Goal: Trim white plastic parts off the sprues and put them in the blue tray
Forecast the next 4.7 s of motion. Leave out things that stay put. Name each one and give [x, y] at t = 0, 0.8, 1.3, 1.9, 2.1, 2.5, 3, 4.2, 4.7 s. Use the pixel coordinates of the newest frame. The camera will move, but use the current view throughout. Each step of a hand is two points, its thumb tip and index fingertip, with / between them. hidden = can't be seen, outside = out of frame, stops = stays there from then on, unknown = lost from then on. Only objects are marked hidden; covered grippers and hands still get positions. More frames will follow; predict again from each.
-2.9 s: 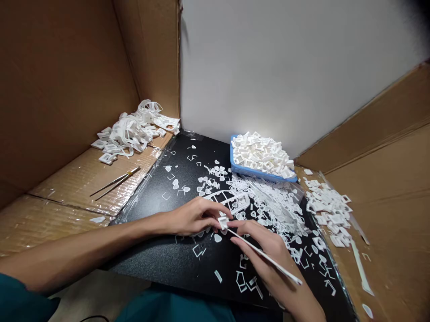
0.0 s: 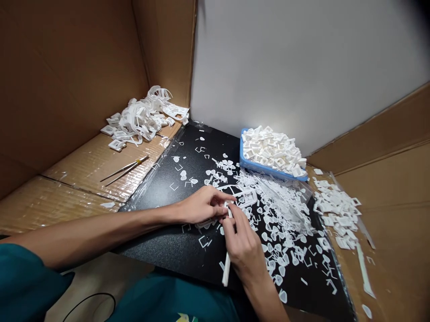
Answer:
white-handled craft knife: [229, 247] [275, 243] [261, 248] [260, 246] [256, 245] [232, 255] [230, 252] [256, 252] [269, 245]
left hand: [229, 213]/[236, 201] [235, 222]/[236, 206] [235, 223]/[229, 209] [235, 222]/[229, 210] [233, 220]/[228, 210] [231, 218]/[228, 209] [232, 216]/[228, 215] [238, 209]/[242, 210] [236, 209]/[240, 211]
right hand: [225, 221]/[221, 223] [253, 217]/[249, 220] [241, 223]/[237, 229] [239, 222]/[235, 227] [236, 222]/[228, 216] [230, 228]/[223, 227] [232, 225]/[222, 224] [243, 219]/[235, 208] [246, 216]/[245, 224]

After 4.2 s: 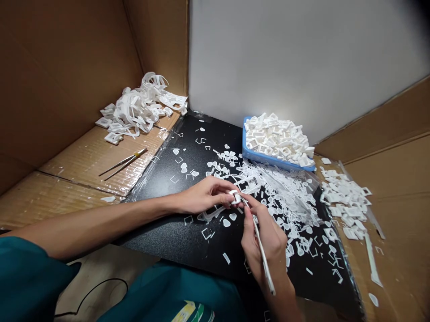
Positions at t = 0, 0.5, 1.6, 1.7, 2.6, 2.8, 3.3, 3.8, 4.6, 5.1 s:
white-handled craft knife: [260, 245] [274, 238] [278, 227] [279, 228] [278, 226] [280, 225] [279, 225] [279, 224] [250, 241] [246, 243]
right hand: [246, 212]/[238, 200] [249, 208]/[249, 216] [250, 205]/[249, 212] [250, 206]/[249, 213] [249, 205]/[249, 214] [251, 203]/[250, 213] [250, 204]/[250, 214] [249, 205]/[250, 214] [237, 216]/[226, 207] [240, 216]/[232, 212]

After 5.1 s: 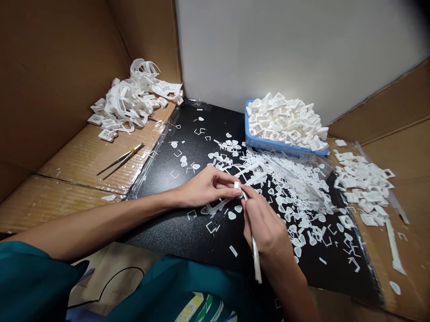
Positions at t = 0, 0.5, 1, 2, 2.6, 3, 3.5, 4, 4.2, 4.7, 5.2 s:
small white plastic part: [238, 188] [238, 189] [237, 200] [238, 195] [232, 178] hidden hidden hidden [234, 193] [233, 201] [231, 197]
white-handled craft knife: [253, 236] [251, 235] [281, 216] [248, 207] [272, 189] [266, 187] [258, 185] stops
metal tweezers with yellow band: [122, 159] [122, 159] [122, 159] [122, 159] [122, 159] [122, 159] [122, 157] [190, 178] [296, 210] [279, 222] [261, 210]
left hand: [243, 197]/[247, 195] [244, 199]/[248, 193] [243, 204]/[244, 208] [235, 202]/[245, 207] [236, 180]/[247, 175] [236, 183]/[236, 194] [234, 187]/[241, 184] [236, 202]/[233, 185] [242, 207]/[239, 194] [241, 214]/[229, 200] [238, 208]/[228, 196]
right hand: [245, 208]/[236, 204] [247, 202]/[240, 203] [274, 191]/[266, 182] [258, 185]/[249, 189] [266, 191]/[268, 181] [221, 150]/[214, 148] [119, 160]/[122, 160] [200, 181]/[192, 180] [342, 218]/[315, 216] [304, 216]/[280, 216] [250, 207]/[255, 208]

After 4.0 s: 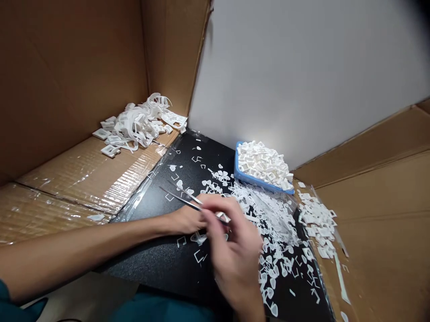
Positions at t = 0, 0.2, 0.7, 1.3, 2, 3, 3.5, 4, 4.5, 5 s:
small white plastic part: hidden [226, 223] [225, 230] [225, 227] [224, 235] [218, 240] [228, 233] [228, 236] stops
metal tweezers with yellow band: [200, 207] [276, 242] [263, 253] [247, 240] [264, 240] [258, 238] [265, 238] [271, 243] [264, 241] [259, 244]
left hand: [230, 232]/[226, 215] [234, 237]/[230, 224] [232, 244]/[222, 230] [231, 238]/[222, 226] [231, 251]/[221, 235] [235, 243]/[234, 240] [235, 240]/[243, 240] [234, 244]/[238, 246] [231, 246]/[236, 250] [234, 247]/[233, 254]
right hand: [209, 212]/[202, 210] [307, 250]/[289, 249] [281, 248]/[263, 248] [239, 237]/[242, 239] [260, 230]/[267, 239] [260, 227]/[263, 234] [278, 234]/[267, 233] [263, 234]/[263, 238] [254, 233]/[256, 237] [256, 235]/[256, 242]

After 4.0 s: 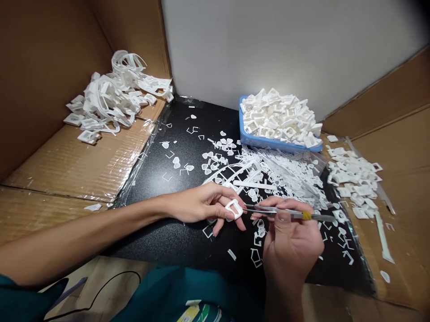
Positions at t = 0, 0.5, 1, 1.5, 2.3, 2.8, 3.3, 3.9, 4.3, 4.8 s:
metal tweezers with yellow band: [289, 214] [279, 211] [273, 216] [285, 218] [268, 216] [280, 223] [276, 217] [273, 213] [275, 212] [270, 209]
left hand: [242, 218]/[247, 220] [239, 221]/[245, 223] [242, 221]/[242, 228] [240, 218]/[246, 224] [241, 225]/[244, 232] [243, 221]/[248, 228] [242, 224]/[250, 230] [241, 224]/[251, 229] [239, 221]/[250, 228] [240, 223]/[254, 226]
right hand: [277, 204]/[278, 208] [267, 203]/[269, 208] [268, 206]/[269, 214] [269, 210]/[275, 215] [268, 205]/[267, 216] [271, 214]/[272, 219] [256, 210]/[266, 211] [255, 207]/[264, 211] [251, 206]/[267, 210] [249, 204]/[264, 207]

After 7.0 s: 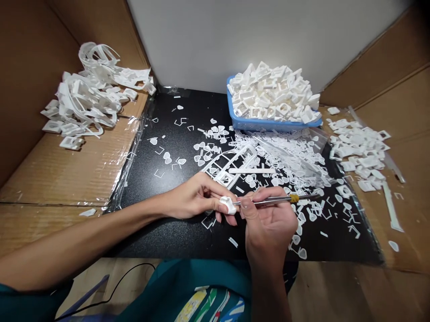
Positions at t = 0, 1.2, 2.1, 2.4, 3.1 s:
small white plastic part: [228, 206] [226, 208] [219, 219] [211, 252] [217, 230]
metal tweezers with yellow band: [277, 200] [273, 202] [269, 281] [278, 272] [297, 252]
left hand: [237, 213]/[243, 217] [234, 212]/[243, 227] [221, 219]/[223, 243] [219, 241]/[205, 285] [214, 228]/[227, 256]
right hand: [243, 196]/[255, 202] [237, 199]/[252, 204] [229, 232]/[219, 243] unknown

